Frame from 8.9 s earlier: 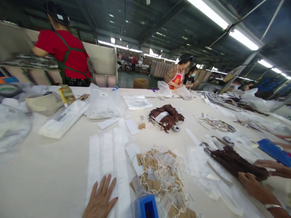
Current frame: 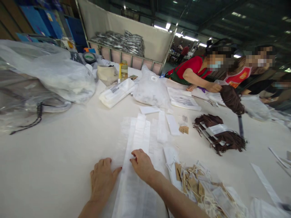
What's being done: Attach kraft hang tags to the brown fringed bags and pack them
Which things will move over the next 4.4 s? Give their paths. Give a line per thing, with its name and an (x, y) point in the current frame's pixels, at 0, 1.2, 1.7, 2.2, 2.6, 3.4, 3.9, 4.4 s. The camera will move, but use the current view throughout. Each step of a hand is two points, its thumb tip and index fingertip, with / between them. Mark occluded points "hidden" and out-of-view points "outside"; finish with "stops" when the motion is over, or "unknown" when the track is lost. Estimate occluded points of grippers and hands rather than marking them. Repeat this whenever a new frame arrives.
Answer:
bunch of white wrapping strips: (138, 160) (139, 158) (138, 157) (138, 157) (138, 151) (137, 151) (136, 150) (125, 154)
right hand: (134, 160)/(131, 156) (141, 122)/(143, 118) (140, 119)/(141, 120) (140, 120)/(143, 118) (140, 120)/(143, 118) (141, 118)/(142, 119) (145, 116)/(145, 118) (127, 123)/(128, 120)

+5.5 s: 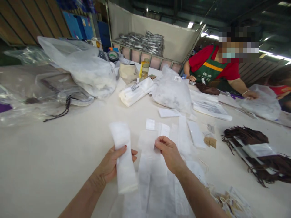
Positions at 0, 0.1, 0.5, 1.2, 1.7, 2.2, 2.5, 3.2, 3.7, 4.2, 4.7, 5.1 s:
bunch of white wrapping strips: (125, 163) (126, 164) (136, 167) (131, 170) (129, 172) (86, 175) (89, 178) (103, 181) (108, 187) (109, 194) (111, 195) (113, 197)
translucent white wrapping strip: (148, 160) (148, 157) (138, 169) (132, 172) (130, 174) (89, 179) (91, 180) (102, 182) hidden hidden hidden hidden
long white wrapping strip: hidden hidden (148, 146) (148, 146) (148, 146) (148, 146) (144, 173) (136, 173) (116, 184) (115, 187) (115, 188) (118, 187)
left hand: (130, 148)/(132, 152) (132, 148)/(133, 151) (146, 157)/(148, 147) (139, 164)/(142, 152) (128, 151)/(132, 145) (86, 128)/(95, 121) (94, 135)/(102, 129) (110, 144)/(116, 141) (126, 151)/(129, 150) (124, 153)/(129, 151) (123, 152)/(127, 150) (123, 154)/(130, 151)
right hand: (154, 141)/(156, 144) (156, 141)/(156, 143) (137, 144)/(139, 151) (135, 153)/(137, 161) (128, 169)/(131, 167) (129, 193)/(130, 192) (147, 161)/(152, 158) (138, 154)/(141, 155) (124, 163)/(124, 143) (120, 181)/(117, 157) (118, 178)/(116, 165) (121, 172)/(118, 170)

